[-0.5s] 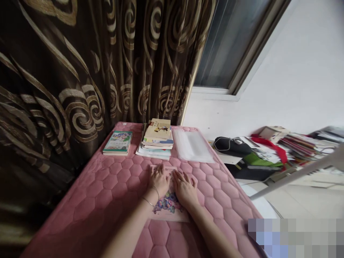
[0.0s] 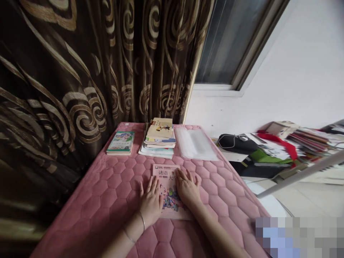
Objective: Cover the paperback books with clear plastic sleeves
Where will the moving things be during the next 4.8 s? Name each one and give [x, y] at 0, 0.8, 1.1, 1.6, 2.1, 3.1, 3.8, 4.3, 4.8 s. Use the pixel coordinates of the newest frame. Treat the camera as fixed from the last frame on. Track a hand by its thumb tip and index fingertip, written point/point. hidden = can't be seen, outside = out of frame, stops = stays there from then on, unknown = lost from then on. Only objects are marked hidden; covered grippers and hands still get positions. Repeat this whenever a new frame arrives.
pink paperback book: [170, 191] [170, 191] [170, 190] [171, 181] [166, 182] [166, 189] stops
clear plastic book sleeve: [173, 191] [173, 191] [173, 190] [173, 181] [166, 184] [166, 191] [167, 191] [166, 191] [164, 162]
left hand: [160, 194]/[161, 180] [158, 194]/[161, 180] [158, 195]/[160, 180] [158, 185]/[161, 179] [146, 163]/[153, 170] [147, 204]/[149, 192] [151, 210]/[150, 191] [142, 203]/[144, 193] [142, 202]/[148, 191]
right hand: [178, 180]/[175, 171] [182, 189]/[182, 180] [181, 186]/[181, 187] [178, 177]/[180, 178] [178, 199]/[168, 191] [181, 208]/[170, 200] [183, 209]/[172, 201] [183, 199]/[175, 199] [178, 155]/[176, 157]

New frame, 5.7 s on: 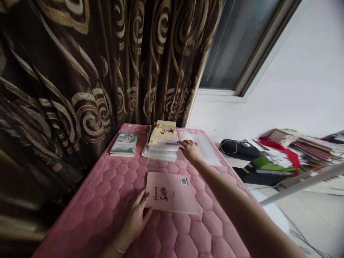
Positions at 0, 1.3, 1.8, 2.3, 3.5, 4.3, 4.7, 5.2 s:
clear plastic book sleeve: [164, 153] [168, 157] [168, 157] [168, 157] [168, 157] [168, 156] [169, 159] [168, 159]
left hand: [149, 206]/[151, 194] [147, 205]/[153, 197] [147, 193]/[153, 193] [150, 174]/[150, 173] [153, 149]/[152, 151] [154, 155]/[152, 158] stops
right hand: [180, 147]/[177, 142] [189, 212]/[182, 205] [191, 203]/[185, 199] [189, 178]/[183, 171] [163, 186]/[157, 173] [165, 187]/[156, 175] stops

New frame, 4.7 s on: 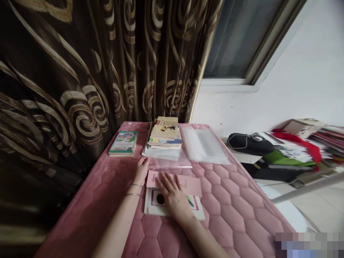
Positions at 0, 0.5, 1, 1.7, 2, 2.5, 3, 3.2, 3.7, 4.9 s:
left hand: [152, 157]/[150, 160] [151, 157]/[150, 160] [156, 171]/[150, 162] [154, 169]/[150, 161] stops
right hand: [167, 191]/[156, 177] [168, 191]/[156, 177] [164, 188]/[155, 176] [188, 171]/[194, 163] [185, 171]/[189, 173] [186, 171]/[189, 174] [189, 180]/[187, 174] [187, 176]/[186, 174] [194, 173]/[195, 180] [191, 175]/[192, 179]

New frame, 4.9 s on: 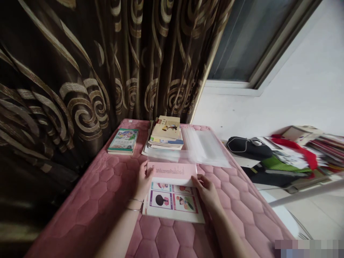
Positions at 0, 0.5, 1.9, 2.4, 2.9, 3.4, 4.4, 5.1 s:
left hand: [153, 169]/[149, 161] [153, 169]/[151, 163] [155, 170]/[155, 171] [155, 169]/[155, 170] [154, 168]/[153, 171] [151, 169]/[147, 171] [150, 168]/[149, 175] [151, 168]/[150, 173]

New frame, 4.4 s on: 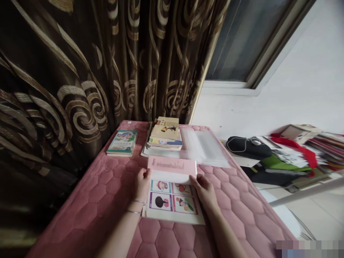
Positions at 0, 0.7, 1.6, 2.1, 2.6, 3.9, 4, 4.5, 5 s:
left hand: [149, 169]/[149, 176] [150, 170]/[150, 175] [153, 170]/[151, 167] [152, 170]/[150, 168] [152, 170]/[150, 167] [151, 169]/[150, 167] [150, 170]/[150, 170] [153, 171]/[152, 168] [153, 171]/[152, 167]

